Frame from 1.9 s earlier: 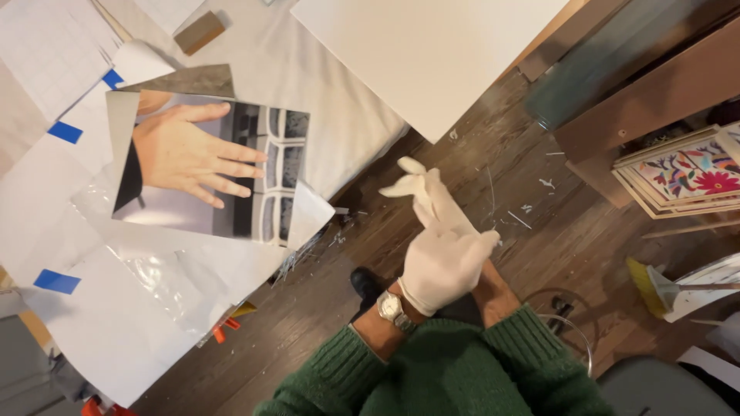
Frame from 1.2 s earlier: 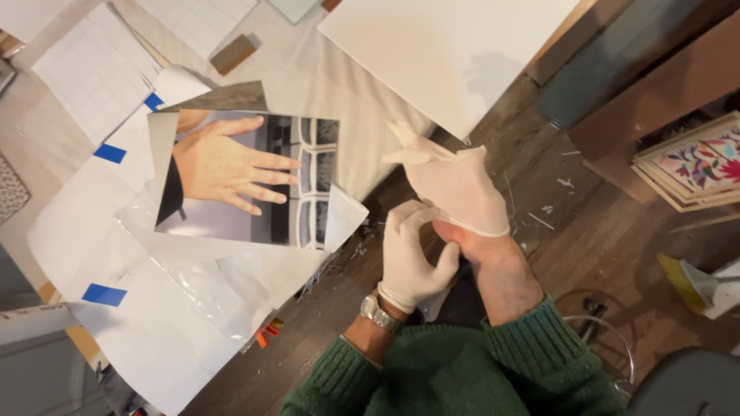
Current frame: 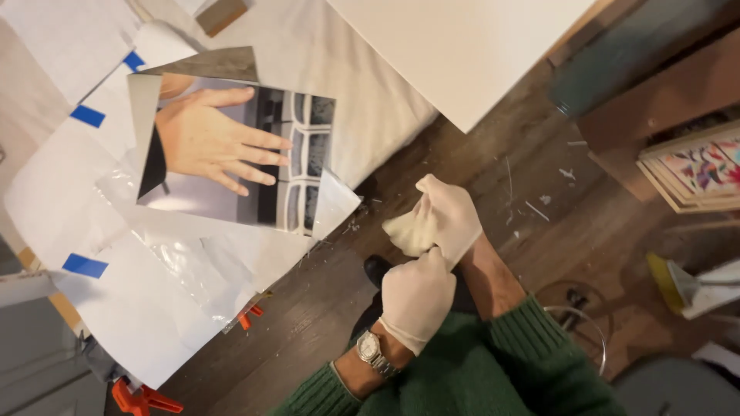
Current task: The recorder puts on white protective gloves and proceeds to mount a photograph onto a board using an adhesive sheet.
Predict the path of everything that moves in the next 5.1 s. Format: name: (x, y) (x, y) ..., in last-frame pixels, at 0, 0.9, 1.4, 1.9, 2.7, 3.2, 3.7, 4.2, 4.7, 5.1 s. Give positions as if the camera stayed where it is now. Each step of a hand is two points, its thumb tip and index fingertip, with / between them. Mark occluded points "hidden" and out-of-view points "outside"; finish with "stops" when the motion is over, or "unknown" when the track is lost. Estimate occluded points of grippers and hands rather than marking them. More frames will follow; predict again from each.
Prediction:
left hand: (446, 271)/(438, 275) (374, 183)/(376, 193) (427, 227)/(418, 185) (384, 176)/(391, 185) (392, 205)/(386, 207) (418, 243)/(428, 244) (394, 207)/(396, 221) (439, 237)/(441, 253) (473, 225)/(476, 223) (473, 253)/(471, 269)
right hand: (427, 199)/(403, 195) (423, 219)/(422, 203) (457, 211)/(419, 213) (462, 217)/(402, 218) (491, 214)/(418, 210) (431, 267)/(433, 242) (492, 225)/(422, 234) (545, 185)/(479, 188) (554, 188)/(503, 151) (593, 148)/(512, 170)

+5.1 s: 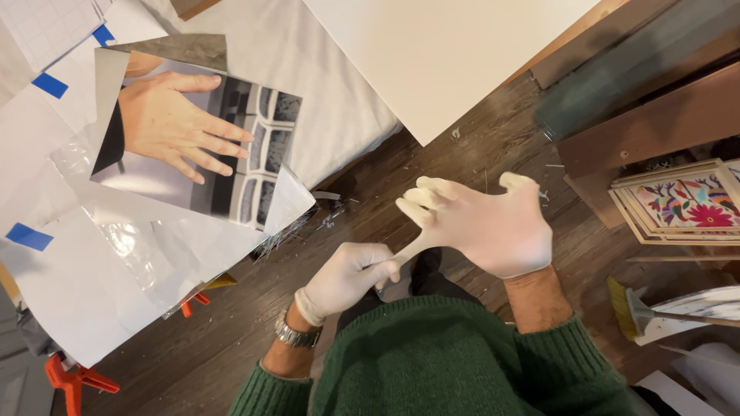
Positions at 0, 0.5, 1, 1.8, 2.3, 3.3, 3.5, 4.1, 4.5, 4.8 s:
left hand: (395, 264)/(394, 279) (400, 234)/(397, 233) (479, 264)/(462, 238) (446, 224)/(444, 214) (437, 201)/(440, 176) (496, 251)/(512, 217) (473, 209)/(487, 185) (483, 233)/(485, 231) (503, 268)/(508, 266) (500, 264)/(506, 248)
right hand: (504, 177)/(430, 189) (499, 174)/(425, 187) (455, 163)/(421, 159) (457, 172)/(448, 156) (441, 180)/(455, 151) (522, 157)/(431, 160) (532, 168)/(427, 180) (477, 239)/(423, 244) (451, 320)/(422, 306) (459, 289)/(443, 268)

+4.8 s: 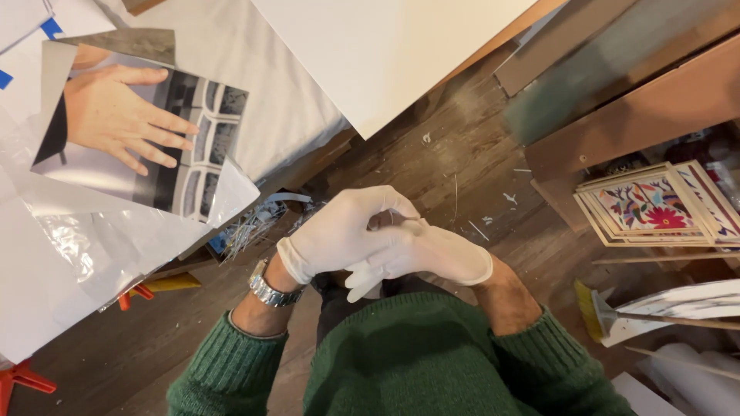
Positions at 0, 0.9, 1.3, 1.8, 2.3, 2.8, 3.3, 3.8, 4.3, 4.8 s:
left hand: (405, 240)/(412, 226) (384, 300)/(376, 278) (342, 280)/(337, 275) (348, 256)/(356, 233) (317, 244)/(303, 194) (314, 244)/(326, 220) (327, 255)/(326, 268) (343, 248)/(344, 239) (393, 286)/(400, 269) (353, 238)/(368, 218)
right hand: (380, 271)/(367, 251) (402, 193)/(342, 177) (353, 192)/(320, 174) (373, 190)/(325, 173) (450, 225)/(344, 201) (491, 267)/(380, 231) (515, 288)/(389, 256) (494, 301)/(378, 236) (448, 303)/(381, 217) (506, 275)/(395, 213)

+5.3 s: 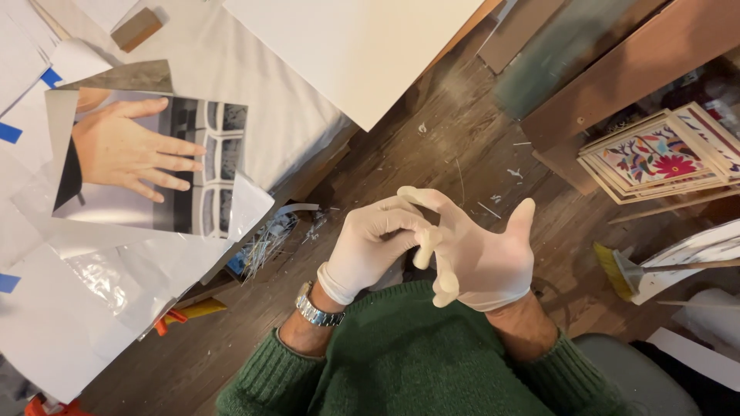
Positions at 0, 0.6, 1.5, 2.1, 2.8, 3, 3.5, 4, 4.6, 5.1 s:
left hand: (420, 235)/(425, 229) (458, 240)/(465, 235) (469, 217)/(472, 216) (484, 217)/(485, 203) (458, 216)/(461, 197) (491, 237)/(486, 223) (512, 231)/(507, 215) (500, 218)/(501, 210) (463, 165)/(455, 144) (458, 185)/(456, 180)
right hand: (545, 199)/(415, 196) (589, 198)/(439, 209) (631, 193)/(474, 187) (605, 210)/(488, 155) (659, 179)/(512, 143) (673, 172)/(530, 127) (587, 126)/(513, 92) (545, 131)/(496, 101) (537, 138)/(493, 103) (509, 133)/(476, 110)

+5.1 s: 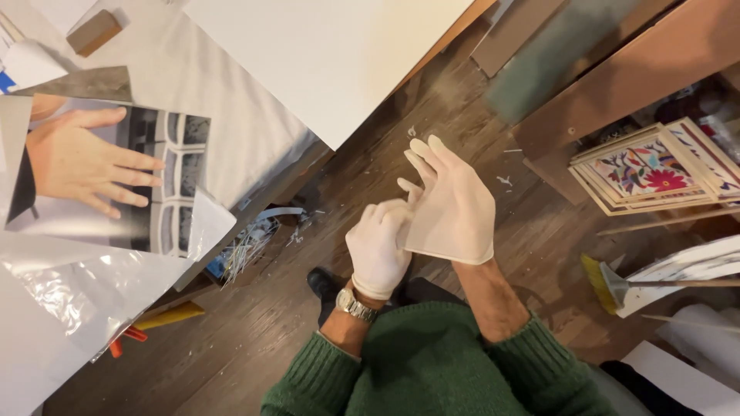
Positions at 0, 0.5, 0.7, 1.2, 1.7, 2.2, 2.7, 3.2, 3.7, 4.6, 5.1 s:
left hand: (415, 218)/(411, 214) (432, 230)/(436, 221) (444, 241)/(438, 230) (423, 218)/(415, 224) (439, 213)/(423, 220) (472, 278)/(472, 266) (458, 309)/(455, 275) (434, 282)/(431, 277) (439, 300)/(444, 278) (401, 299)/(398, 269) (436, 295)/(441, 280)
right hand: (467, 168)/(438, 138) (484, 169)/(450, 134) (474, 170)/(443, 140) (477, 176)/(456, 148) (520, 213)/(483, 165) (596, 281)/(498, 148) (633, 255)/(486, 165) (584, 244)/(419, 229) (577, 278)/(409, 293) (583, 247)/(431, 200) (581, 219)/(422, 196)

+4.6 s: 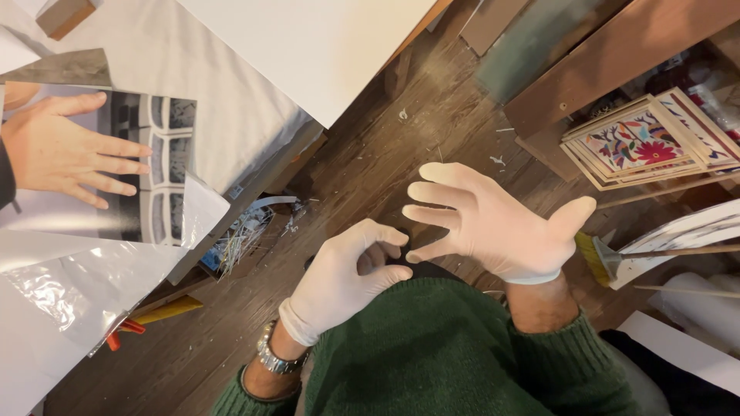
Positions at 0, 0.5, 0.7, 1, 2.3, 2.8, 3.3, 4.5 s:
left hand: (407, 275)/(402, 247) (443, 270)/(447, 253) (441, 268)/(444, 253) (418, 254)/(425, 251) (421, 267)/(440, 252) (436, 269)/(449, 266) (405, 203)/(413, 199) (390, 197)/(388, 198)
right hand: (594, 207)/(434, 173) (588, 182)/(427, 167) (583, 179)/(436, 160) (577, 191)/(427, 174) (509, 187)/(402, 298) (506, 214)/(402, 343) (493, 251)/(362, 317) (370, 260)/(401, 154)

